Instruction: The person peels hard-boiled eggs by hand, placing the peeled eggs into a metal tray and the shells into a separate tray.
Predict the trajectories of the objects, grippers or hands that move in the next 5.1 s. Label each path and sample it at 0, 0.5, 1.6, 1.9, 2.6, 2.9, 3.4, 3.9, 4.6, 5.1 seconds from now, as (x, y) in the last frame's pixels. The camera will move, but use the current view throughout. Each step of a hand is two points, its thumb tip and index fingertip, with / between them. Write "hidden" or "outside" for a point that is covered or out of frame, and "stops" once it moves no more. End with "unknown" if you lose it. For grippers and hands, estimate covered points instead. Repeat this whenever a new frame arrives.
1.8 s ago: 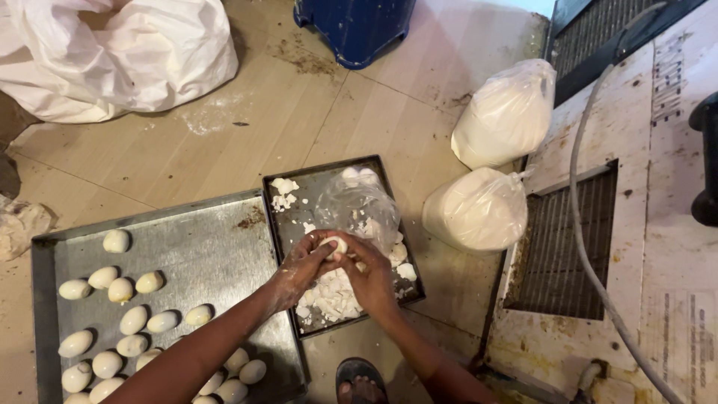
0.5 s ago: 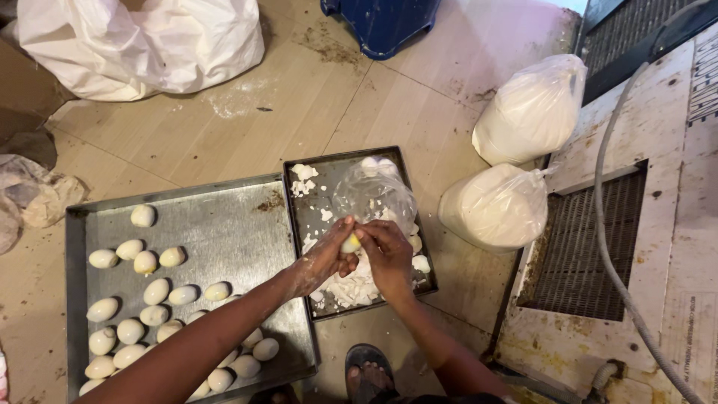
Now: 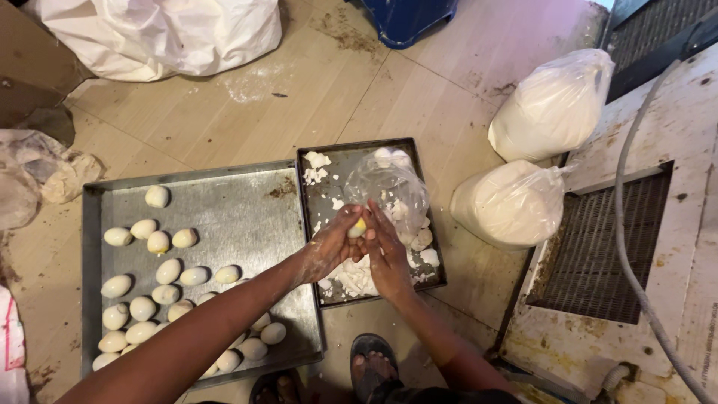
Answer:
peeled boiled egg: (357, 228) hidden hidden (183, 257) stops
white boiled egg: (401, 159) (401, 159) (398, 170) (398, 172) (335, 174) (334, 180) (343, 182) (361, 204) (361, 217) (364, 206)
left hand: (357, 207)/(366, 213) (233, 245)/(240, 221) (250, 241)/(264, 207) (265, 242)/(284, 214) (267, 248)/(290, 226) (281, 243)/(297, 223) (321, 206)/(321, 176) (351, 196)/(353, 192) (350, 206)/(357, 202) (357, 214)/(355, 196)
right hand: (370, 233)/(362, 210) (406, 239)/(402, 231) (389, 180)/(382, 160) (392, 182)/(389, 167) (335, 186)/(322, 168) (331, 192)/(331, 175) (339, 193)/(337, 174) (355, 205)/(353, 192) (373, 210)/(369, 201) (372, 210)/(369, 200)

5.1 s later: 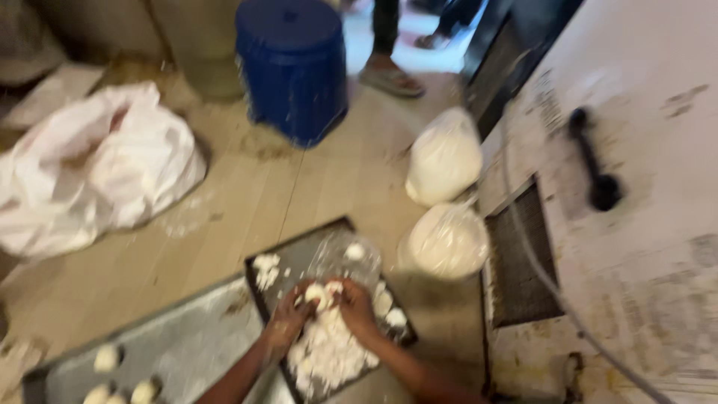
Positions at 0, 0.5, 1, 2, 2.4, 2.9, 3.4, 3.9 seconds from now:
white boiled egg: (317, 295) (315, 294) (319, 294) (312, 296) (263, 301) outside outside hidden
white boiled egg: (355, 252) (355, 252) (355, 252) (355, 252) (355, 252) (355, 252) (339, 263) (323, 274)
left hand: (317, 302)/(313, 284) (321, 309)/(318, 286) (328, 305)/(332, 285) (321, 285)/(320, 288) (280, 292)/(280, 293) (181, 360)/(204, 339) (225, 348)/(231, 337) (260, 332)/(274, 321)
right hand: (332, 292)/(327, 283) (331, 293)/(327, 287) (343, 293)/(340, 287) (328, 301)/(323, 291) (342, 312)/(336, 301) (360, 290)/(351, 284) (367, 265)/(365, 248) (329, 283)/(327, 263)

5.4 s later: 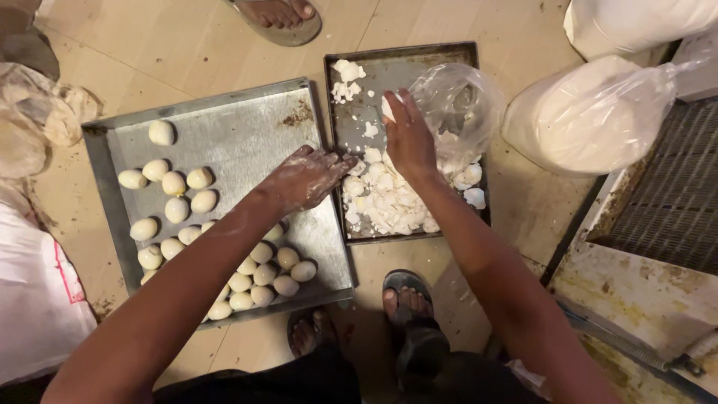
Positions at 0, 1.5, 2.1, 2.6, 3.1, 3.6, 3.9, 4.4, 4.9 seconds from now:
white boiled egg: (392, 107) (385, 140) (382, 148) (397, 129) (390, 117) (384, 120) (392, 119) (380, 137) (378, 135)
left hand: (336, 175)/(353, 157) (381, 154)/(385, 127) (375, 151)/(376, 129) (384, 116)/(385, 119) (395, 133)/(394, 95) (372, 111)/(390, 106) (379, 106)/(393, 104) (377, 124)/(394, 111) (370, 112)/(387, 105)
right hand: (389, 128)/(385, 101) (401, 140)/(398, 131) unknown

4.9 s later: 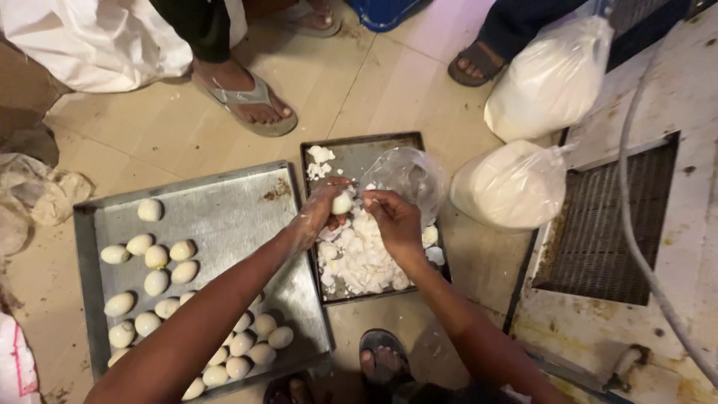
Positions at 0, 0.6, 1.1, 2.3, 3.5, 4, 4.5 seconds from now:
white boiled egg: (342, 202) (332, 196) (333, 200) (343, 209) (334, 212) (294, 226) hidden
left hand: (336, 188)/(349, 183) (329, 180)/(336, 187) (328, 178)/(338, 191) (344, 186)/(349, 199) (331, 190)/(340, 203) (311, 231)/(309, 225) (311, 244)/(309, 218)
right hand: (366, 204)/(365, 194) (349, 195)/(343, 193) (350, 203)/(346, 195) (350, 205)/(350, 199) (347, 207)/(346, 201) (379, 228)/(369, 210) (410, 219)/(403, 212)

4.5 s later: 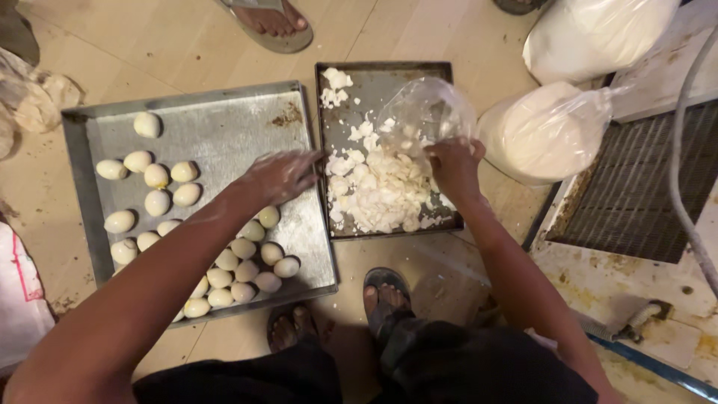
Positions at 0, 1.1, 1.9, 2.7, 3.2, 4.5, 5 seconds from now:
clear plastic bag: (430, 118) (399, 120) (402, 97) (430, 105) (414, 104) (410, 110) (420, 102)
pile of white eggshells: (384, 187) (384, 187) (384, 187) (387, 190) (415, 138) (408, 109) (409, 112)
left hand: (322, 178)/(321, 150) (389, 130)/(369, 95) (350, 109)/(352, 60) (381, 112)/(414, 71) (398, 112)/(411, 90) (379, 115)/(377, 77) (377, 104)/(393, 81)
right hand: (431, 159)/(425, 150) (407, 133)/(412, 109) (418, 129)/(465, 98) (395, 200)/(400, 170) (398, 117)/(403, 101) (361, 210)/(347, 184) (407, 123)/(412, 117)

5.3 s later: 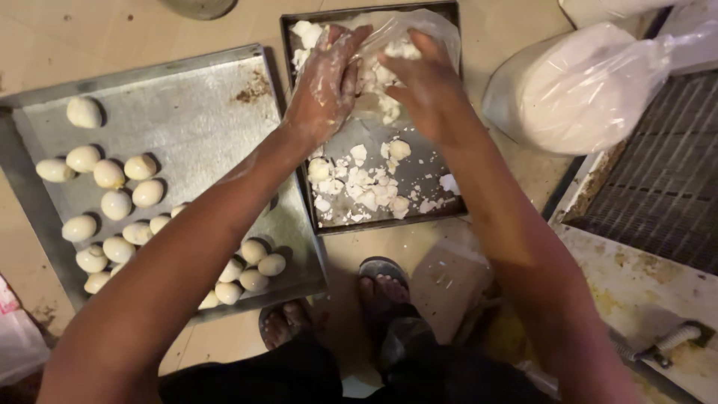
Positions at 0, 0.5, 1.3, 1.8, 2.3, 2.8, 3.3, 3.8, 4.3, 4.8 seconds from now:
peeled boiled egg: (147, 193) (147, 193) (147, 193) (147, 193) (139, 183) (120, 218) (158, 200) (160, 203) (168, 179) (156, 123)
clear plastic bag: (404, 56) (379, 81) stops
pile of white eggshells: (393, 73) (385, 91) stops
peeled boiled egg: (84, 111) (84, 111) (84, 111) (84, 111) (80, 139) (20, 140) stops
peeled boiled egg: (83, 158) (83, 158) (83, 158) (83, 158) (55, 155) outside stops
peeled egg with yolk showing: (109, 174) (109, 174) (109, 174) (109, 174) (86, 162) (44, 174) stops
yellowish peeled egg: (140, 166) (140, 166) (140, 166) (140, 166) (111, 162) (80, 148) (80, 148) (80, 148) (80, 148) (73, 122)
handful of peeled eggs: hidden hidden (167, 239) (167, 239) (167, 239) (167, 239) (155, 234) (153, 233) (155, 202) (134, 148)
left hand: (351, 65)/(366, 27) (266, 156)/(280, 90) (364, 193)/(353, 143) (103, 229)/(64, 205) (107, 171)/(33, 147) (117, 237)/(73, 214) (138, 220)/(103, 185) (158, 258)/(116, 205) (158, 219)/(125, 175) (138, 155)/(104, 132)
right hand: (394, 56)/(403, 37) (399, 187)/(401, 166) (352, 160)/(364, 109) (203, 223)/(178, 185) (121, 205)/(113, 139) (136, 211)/(97, 197) (170, 222)/(133, 191) (192, 244)/(130, 201) (173, 222)/(143, 168) (152, 175)/(144, 115)

